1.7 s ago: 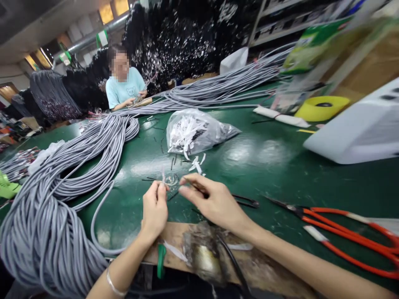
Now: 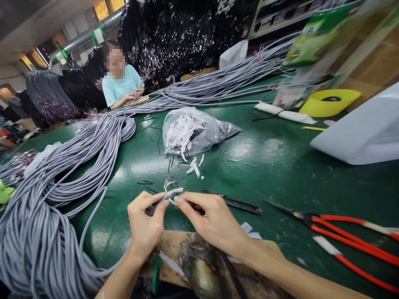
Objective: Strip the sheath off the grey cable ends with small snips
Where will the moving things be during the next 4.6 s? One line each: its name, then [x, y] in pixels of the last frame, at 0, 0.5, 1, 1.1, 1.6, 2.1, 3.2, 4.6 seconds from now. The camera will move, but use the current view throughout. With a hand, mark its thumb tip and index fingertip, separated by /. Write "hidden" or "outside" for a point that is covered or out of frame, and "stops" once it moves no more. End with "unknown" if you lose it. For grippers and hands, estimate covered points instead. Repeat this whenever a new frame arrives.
grey cable: [167, 195] [169, 196] [166, 194] [168, 195] [169, 195] [174, 202] [178, 205] [176, 218]
thin black sleeve: [195, 207] [207, 215] [198, 207] [197, 206] [197, 206] [192, 196] [200, 193] [202, 195]
left hand: [166, 199]/[171, 194] [164, 198]/[173, 200] [171, 194]/[172, 203] [172, 195]/[173, 204] [174, 198]/[177, 205] [175, 200]/[174, 217] [186, 205]/[185, 208] [178, 202]/[175, 211]
right hand: [176, 196]/[177, 214] [182, 208]/[176, 210] [181, 196]/[176, 206] [181, 196]/[175, 205] [182, 196]/[178, 209] [172, 199]/[173, 197] [183, 191]/[182, 195] [181, 193]/[184, 199]

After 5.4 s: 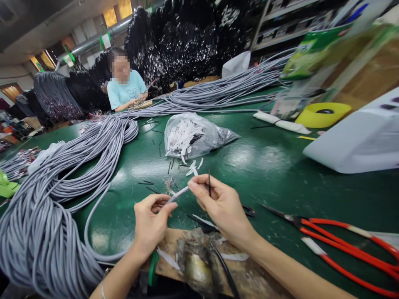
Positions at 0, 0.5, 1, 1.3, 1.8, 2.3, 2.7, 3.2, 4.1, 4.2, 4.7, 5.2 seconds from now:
grey cable: [173, 199] [174, 202] [172, 201] [154, 192] [178, 209] [179, 203] [180, 210] [171, 200] [156, 201] [155, 203] [162, 207] [161, 209]
thin black sleeve: [209, 185] [192, 203] [189, 209] [189, 227] [201, 202] [199, 192] [197, 197] hidden hidden hidden hidden hidden
white cable wrapping strip: [182, 191] [179, 191] [176, 189] [156, 181] [182, 207] [181, 198] [177, 203] [173, 208] [158, 181] [155, 184] [164, 191] [163, 195]
left hand: [176, 203]/[171, 202] [174, 201]/[175, 220] [173, 200]/[175, 186] [154, 190]/[157, 180] [176, 209]/[185, 210] [177, 207]/[186, 213] [180, 211]/[188, 212] [169, 198]/[173, 194] [170, 200]/[171, 192] [173, 203]/[175, 196] [183, 212]/[184, 205] [185, 214]/[184, 207]
right hand: [187, 180]/[189, 186] [173, 202]/[164, 195] [176, 202]/[174, 219] [173, 218]/[176, 237] [177, 196]/[188, 214] [182, 186]/[184, 203] [183, 199]/[193, 210] [180, 216]/[180, 230] [192, 223]/[177, 211] [192, 224]/[176, 211] [189, 229]/[175, 212] [201, 231]/[182, 218]

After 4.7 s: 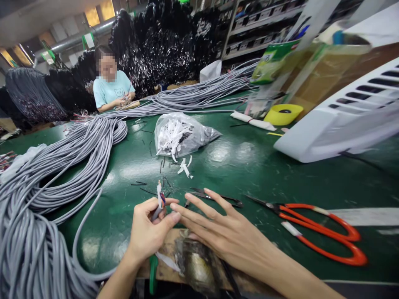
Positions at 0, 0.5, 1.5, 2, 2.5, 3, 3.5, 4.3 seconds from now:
grey cable: [158, 209] [157, 212] [158, 212] [152, 209] [161, 215] [166, 210] [164, 214] [178, 220]
white cable wrapping strip: [159, 192] [158, 196] [160, 198] [151, 196] [160, 215] [167, 204] [164, 213] [184, 217]
left hand: [180, 212]/[179, 204] [182, 214]/[180, 207] [188, 218]/[180, 215] [179, 214]/[173, 204] [176, 214]/[178, 214] [173, 213]/[177, 218] [168, 211]/[175, 210] [176, 215]/[180, 210]
right hand: [187, 229]/[171, 213] [199, 230]/[178, 217] [198, 233]/[176, 221] [193, 230]/[176, 217] [195, 229]/[178, 218] [200, 234]/[182, 221] [199, 233]/[180, 218] [200, 234]/[184, 221]

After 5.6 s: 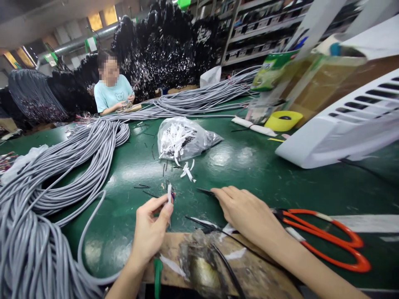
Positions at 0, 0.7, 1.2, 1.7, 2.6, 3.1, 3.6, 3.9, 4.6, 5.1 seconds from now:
grey cable: [170, 202] [186, 214] [182, 206] [175, 218] [176, 221] [181, 225] [181, 230] [188, 229] [180, 220] [168, 228]
small black snips: [211, 194] [230, 206] [230, 206] [230, 206] [216, 223] [217, 227] [222, 229] [225, 226] [235, 216] [235, 216]
orange-handled scissors: [312, 228] [312, 228] [312, 228] [311, 223] [309, 213] stops
white cable wrapping strip: [170, 192] [193, 202] [177, 191] [181, 202] [182, 208] [177, 210] [176, 213] [135, 222] stops
left hand: [171, 203]/[176, 195] [181, 216]/[182, 210] [176, 216]/[189, 204] [168, 224]/[188, 239] [177, 227]/[191, 245] [182, 231]/[199, 248] [185, 235]/[203, 255] [179, 227]/[200, 228] [184, 220]/[185, 206] [173, 210]/[181, 215]
right hand: [222, 196]/[212, 195] [196, 206]/[199, 217] [242, 194]/[227, 200] unknown

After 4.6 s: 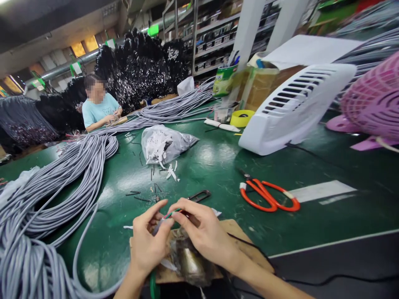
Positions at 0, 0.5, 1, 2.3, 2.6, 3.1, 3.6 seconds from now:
grey cable: [165, 218] [155, 227] [162, 218] [161, 217] [160, 215] [161, 215] [163, 215]
orange-handled scissors: [264, 194] [264, 194] [264, 194] [259, 191] [257, 191] [203, 217] [197, 218]
left hand: [169, 218]/[169, 205] [155, 209]/[165, 213] [171, 214]/[172, 225] [164, 218]/[166, 218] [161, 215]/[168, 213] [159, 215]/[168, 214] [160, 216]/[171, 217]
right hand: [171, 209]/[168, 218] [164, 216]/[167, 228] [166, 207]/[164, 212] [273, 195]/[271, 201] [257, 196]/[250, 185] [191, 210]/[200, 212] [183, 215]/[195, 218]

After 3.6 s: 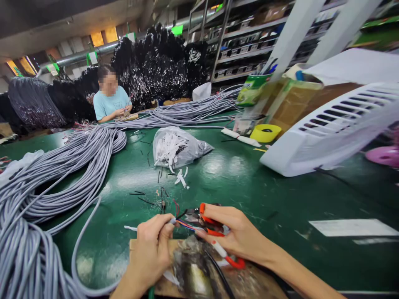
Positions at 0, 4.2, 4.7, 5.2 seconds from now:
grey cable: [171, 221] [104, 231] stops
orange-handled scissors: [213, 232] [284, 222] stops
right hand: [195, 224]/[207, 230] outside outside outside

